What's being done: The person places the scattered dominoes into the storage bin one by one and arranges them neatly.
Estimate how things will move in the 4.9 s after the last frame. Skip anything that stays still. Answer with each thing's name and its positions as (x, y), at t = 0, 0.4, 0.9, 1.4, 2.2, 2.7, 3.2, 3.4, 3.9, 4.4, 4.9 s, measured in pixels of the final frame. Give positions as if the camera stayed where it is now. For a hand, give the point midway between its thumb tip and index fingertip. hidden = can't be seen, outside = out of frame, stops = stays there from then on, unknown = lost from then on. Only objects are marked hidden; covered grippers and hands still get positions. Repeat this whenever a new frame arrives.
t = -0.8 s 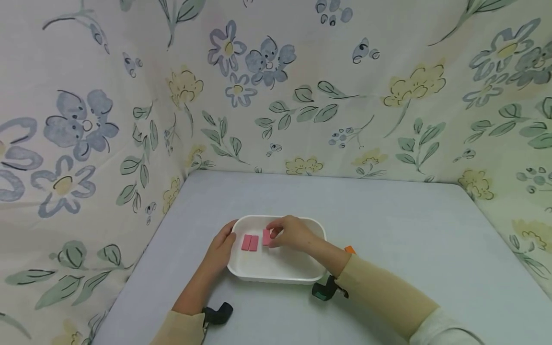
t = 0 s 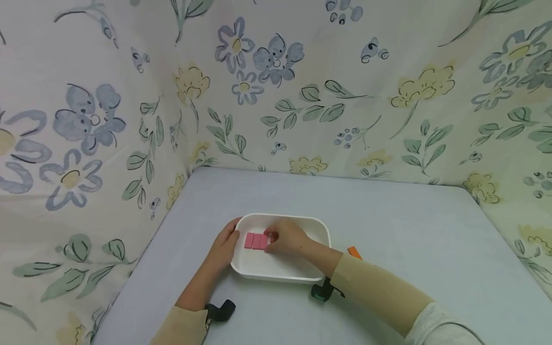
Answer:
right hand: (263, 244) (263, 243) (270, 239) (283, 240) (313, 244) (334, 244) (354, 243) (359, 244) (357, 252) (358, 256) (356, 258)

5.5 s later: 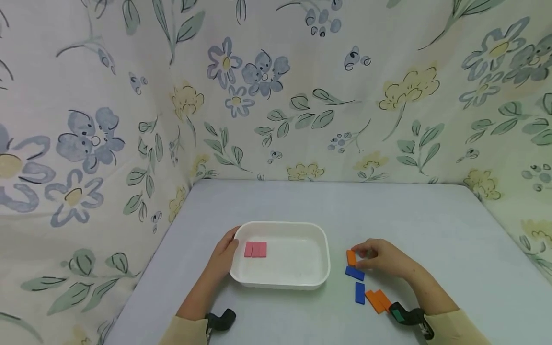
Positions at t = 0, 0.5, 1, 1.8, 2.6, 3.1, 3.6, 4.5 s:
orange domino: (351, 258) (351, 257) (348, 249) (315, 252) (289, 251) (273, 254) (260, 254) (246, 261)
right hand: (354, 261) (354, 259) (349, 252) (316, 254) (290, 254) (274, 256) (260, 257) (247, 265)

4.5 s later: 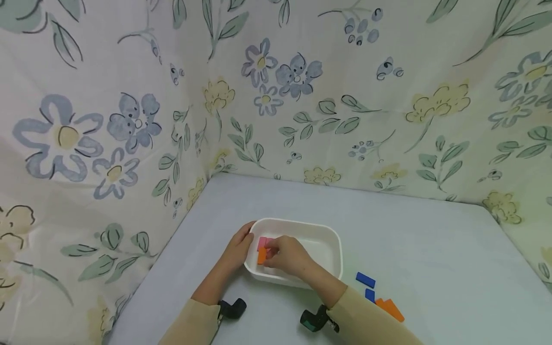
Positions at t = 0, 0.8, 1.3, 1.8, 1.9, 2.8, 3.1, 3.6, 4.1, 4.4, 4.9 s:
right hand: (262, 259) (258, 264) (257, 263) (257, 266) (257, 266) (299, 251) (273, 266) (260, 268) (257, 269) (274, 254) (358, 252)

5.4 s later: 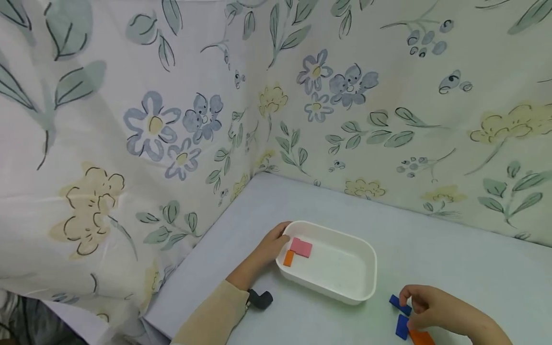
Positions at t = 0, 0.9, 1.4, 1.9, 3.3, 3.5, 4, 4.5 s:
blue domino: (400, 305) (400, 304) (399, 301) (401, 302) (397, 290) (396, 287) (381, 278) (350, 264)
right hand: (407, 318) (402, 304) (404, 307) (399, 304) (401, 295) (399, 292) (385, 283) (352, 269)

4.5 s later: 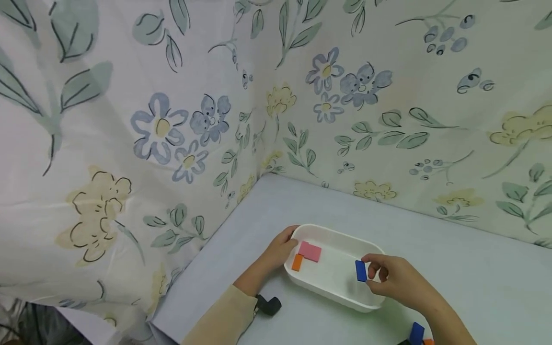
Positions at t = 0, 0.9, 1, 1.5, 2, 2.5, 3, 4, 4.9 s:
blue domino: (361, 271) (327, 259) (322, 260) (308, 267) stops
right hand: (364, 276) (331, 265) (326, 265) (311, 272) (306, 272) (307, 275) (329, 266) (422, 306) (416, 329)

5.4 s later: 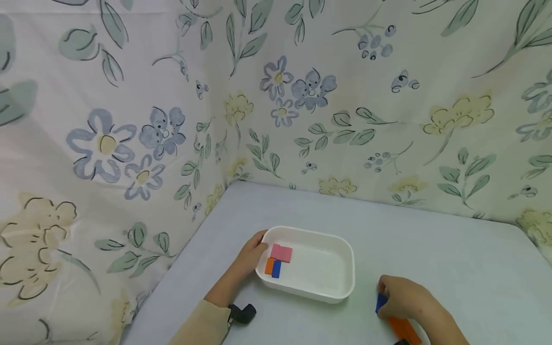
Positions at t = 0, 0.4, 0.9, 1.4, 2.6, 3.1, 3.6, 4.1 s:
blue domino: (381, 304) (380, 301) (382, 288) (387, 281) (366, 258) (339, 257) (310, 258) (288, 263)
right hand: (379, 309) (384, 308) (387, 295) (391, 287) (370, 263) (344, 263) (312, 264) (289, 269)

